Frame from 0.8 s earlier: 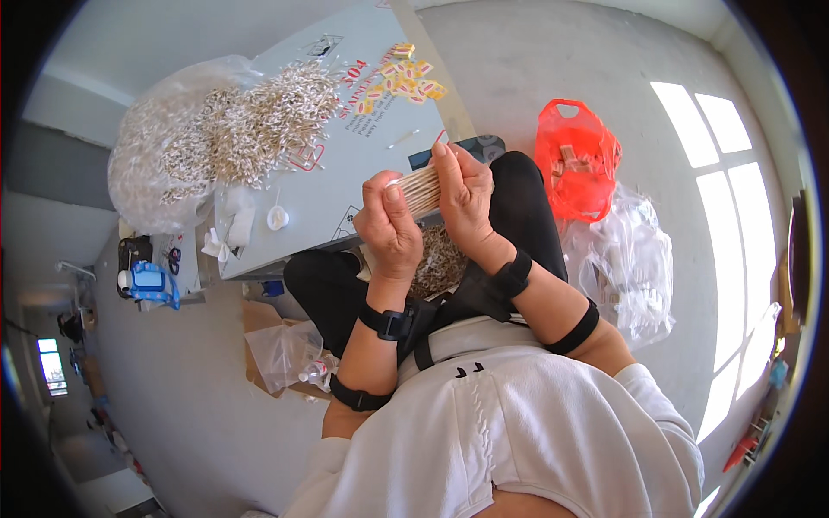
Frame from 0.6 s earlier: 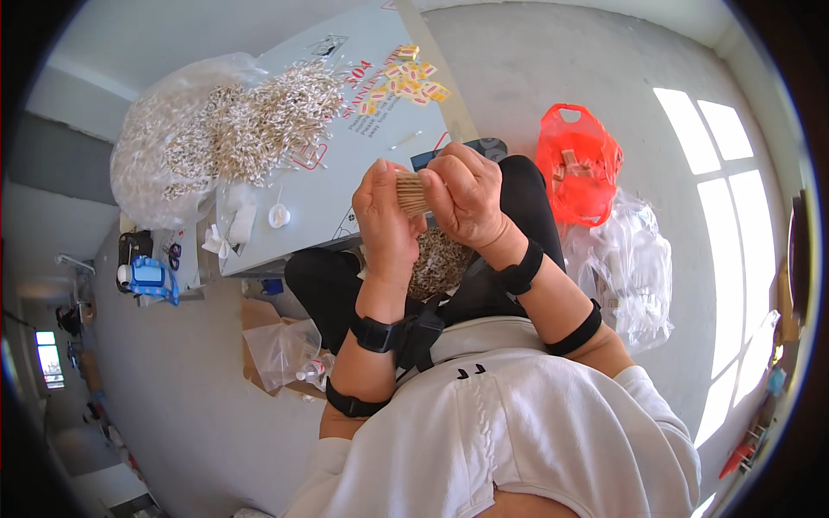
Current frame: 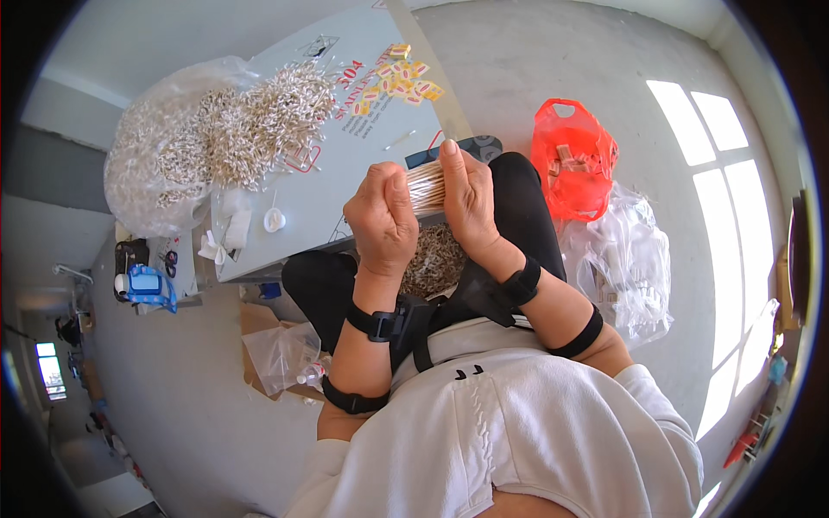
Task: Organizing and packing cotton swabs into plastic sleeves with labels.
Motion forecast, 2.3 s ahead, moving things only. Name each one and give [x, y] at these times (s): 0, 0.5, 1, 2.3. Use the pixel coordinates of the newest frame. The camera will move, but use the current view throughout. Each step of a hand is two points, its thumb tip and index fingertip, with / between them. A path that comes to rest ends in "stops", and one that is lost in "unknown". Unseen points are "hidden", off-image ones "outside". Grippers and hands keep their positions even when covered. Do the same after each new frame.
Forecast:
bundle of cotton swabs: [426, 185] [428, 174] [413, 181] [417, 200]
left hand: [397, 170]/[399, 173] [402, 166]/[411, 160] [408, 157]/[413, 143] [441, 203]/[420, 178]
right hand: [444, 142]/[436, 177] [452, 145]/[439, 170] [424, 187]/[419, 180] [418, 213]/[415, 191]

